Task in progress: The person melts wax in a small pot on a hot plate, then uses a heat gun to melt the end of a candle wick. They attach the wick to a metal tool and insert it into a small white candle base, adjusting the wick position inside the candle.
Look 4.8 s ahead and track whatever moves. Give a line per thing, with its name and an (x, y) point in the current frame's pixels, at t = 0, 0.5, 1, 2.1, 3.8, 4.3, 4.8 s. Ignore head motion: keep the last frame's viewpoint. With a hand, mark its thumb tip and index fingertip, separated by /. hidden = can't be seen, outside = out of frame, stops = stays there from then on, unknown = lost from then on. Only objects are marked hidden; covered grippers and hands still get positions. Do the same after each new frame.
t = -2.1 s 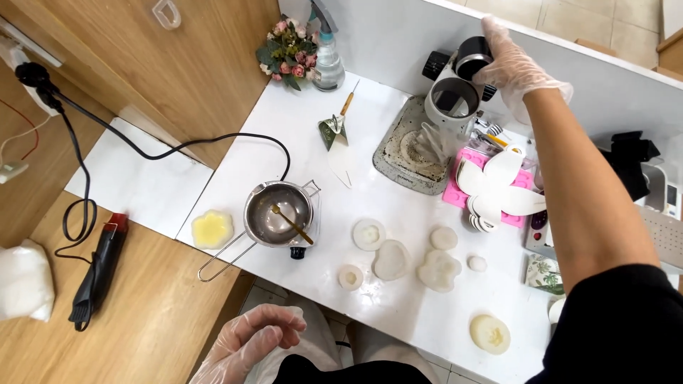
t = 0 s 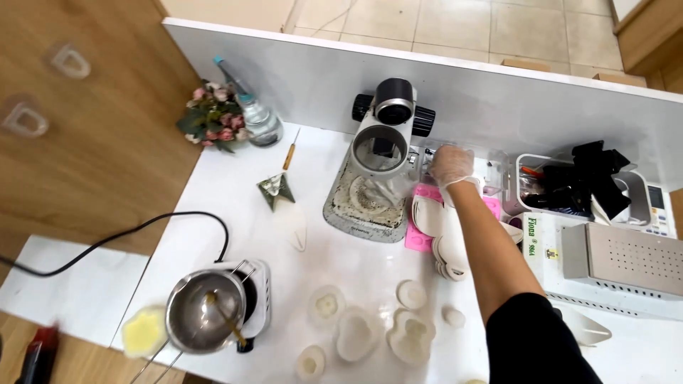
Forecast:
thin white candle wick: hidden hidden (490, 157) outside hidden hidden hidden
right hand: (435, 165)/(440, 164) (432, 163)/(437, 156) (485, 162)/(482, 163) outside (453, 177)/(449, 177) (444, 166)/(446, 167) (481, 169)/(480, 175)

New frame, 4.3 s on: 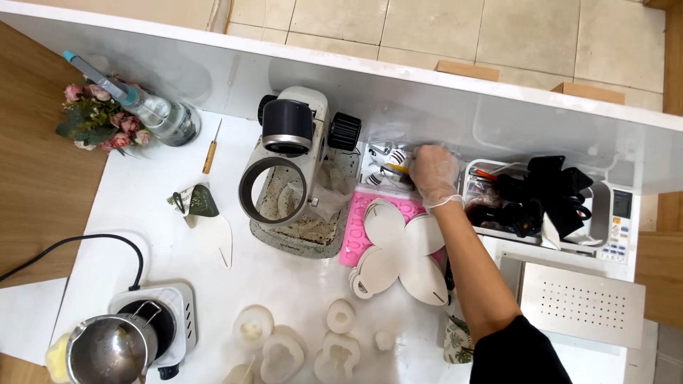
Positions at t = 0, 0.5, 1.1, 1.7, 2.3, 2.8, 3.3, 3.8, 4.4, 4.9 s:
small gold spoon: (151, 352) (151, 352) (151, 352) (151, 352) (151, 352) (151, 352) (151, 352) (132, 357) (112, 377) outside
small steel pot with wire handle: (109, 351) (109, 351) (109, 351) (109, 351) (109, 351) (109, 351) (109, 351) (109, 351) (109, 351) (102, 380)
stack of white petal-shaped paper cutouts: (401, 251) (401, 251) (415, 256) (405, 255) stops
right hand: (417, 159)/(419, 159) (449, 185)/(448, 191) (432, 339)/(427, 337) outside outside outside outside outside outside outside

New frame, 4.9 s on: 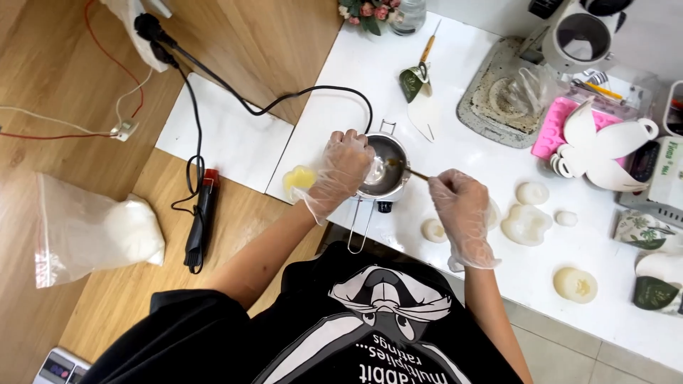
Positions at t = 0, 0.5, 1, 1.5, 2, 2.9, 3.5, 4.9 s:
thin white candle wick: hidden hidden hidden hidden (371, 180) (373, 177) (375, 178) (288, 202)
small gold spoon: (413, 172) (402, 177) (398, 179) (401, 174) (398, 168) stops
left hand: (369, 159)/(365, 158) (374, 156)/(370, 159) (372, 157)/(369, 158) (372, 157)/(370, 159) (372, 156)/(369, 157) (371, 156)/(366, 155) (368, 158)/(363, 156) (272, 204)/(274, 210)
right hand: (433, 180)/(434, 185) (423, 184)/(423, 193) (420, 185)/(420, 193) (420, 180)/(420, 190) (388, 211)/(391, 209) (392, 207)/(380, 212) (392, 204)/(381, 211) (368, 212)/(368, 219)

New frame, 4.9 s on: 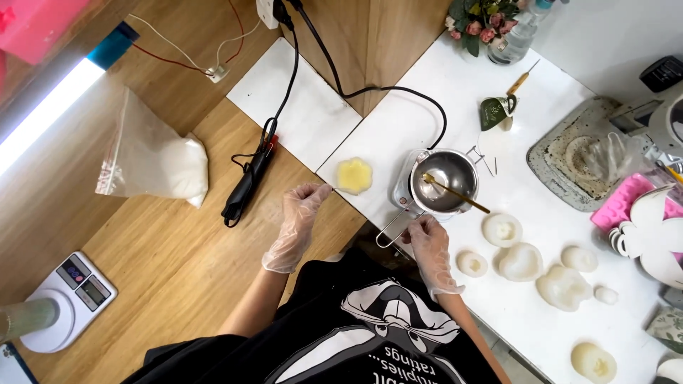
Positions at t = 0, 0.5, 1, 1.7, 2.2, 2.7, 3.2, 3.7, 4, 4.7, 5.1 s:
black heat gun with red nozzle: (250, 179) (250, 179) (250, 179) (289, 193) (362, 180) (379, 145) (440, 129) (650, 127) (475, 170) (432, 178) (435, 172)
thin white candle wick: (344, 189) (399, 204) (419, 197) (419, 168) (400, 136) (415, 69) (499, 51) (442, 29) (389, 13) (395, 30) (400, 45)
left hand: (328, 186)/(328, 193) (388, 200)/(384, 208) (330, 201)/(323, 195) (299, 201)/(303, 190) (361, 203)/(409, 178) (389, 131)/(423, 112) (459, 110)/(475, 104) (415, 83)/(425, 68) (385, 67)/(374, 43) (368, 53)/(365, 44) (370, 60)/(374, 48)
right hand: (413, 223)/(410, 229) (406, 222)/(413, 196) (417, 217)/(409, 211) (415, 186)/(399, 187) (412, 178)/(383, 187) (371, 245)/(388, 173) (435, 244)/(423, 174) (579, 260)/(578, 195) (487, 260)/(470, 205) (449, 266)/(434, 202) (445, 257)/(434, 200)

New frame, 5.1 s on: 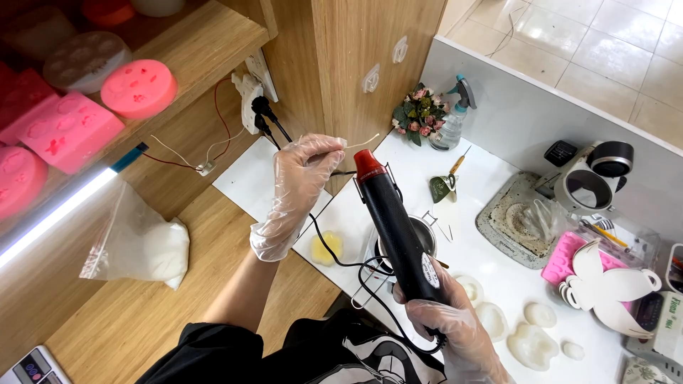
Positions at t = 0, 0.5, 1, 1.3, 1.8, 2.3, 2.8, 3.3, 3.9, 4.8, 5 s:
black heat gun with red nozzle: (397, 237) (403, 231) (403, 233) (407, 231) (410, 233) (415, 233) (410, 235) (396, 238) (395, 239) (413, 234) (412, 234)
right hand: (411, 308)/(399, 260) (414, 301)/(403, 254) (415, 303)/(404, 255) (418, 301)/(407, 258) (423, 301)/(408, 253) (423, 297)/(410, 250) (421, 300)/(409, 254) (412, 309)/(395, 254) (411, 311)/(393, 255) (423, 301)/(410, 253) (423, 301)/(410, 255)

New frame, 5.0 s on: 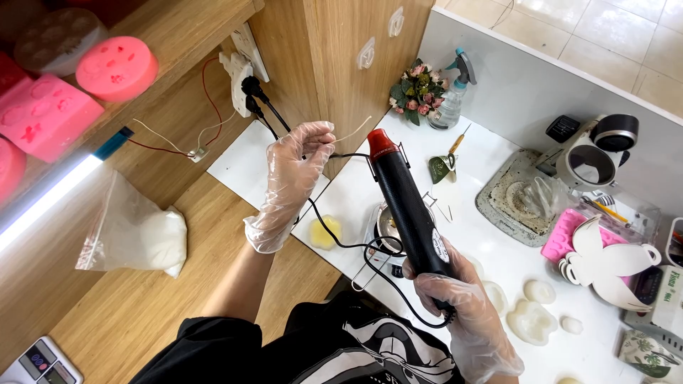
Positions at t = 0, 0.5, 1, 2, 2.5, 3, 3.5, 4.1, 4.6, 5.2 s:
black heat gun with red nozzle: (411, 215) (396, 221) (392, 225) (407, 215) (400, 218) (389, 221) (403, 215) (413, 211) (394, 219) (415, 208)
right hand: (423, 283)/(409, 237) (416, 292)/(398, 237) (412, 295)/(393, 239) (419, 284)/(409, 240) (416, 284)/(403, 242) (408, 288)/(395, 245) (420, 283)/(405, 240) (428, 275)/(414, 234) (413, 288)/(398, 239) (430, 274)/(418, 233)

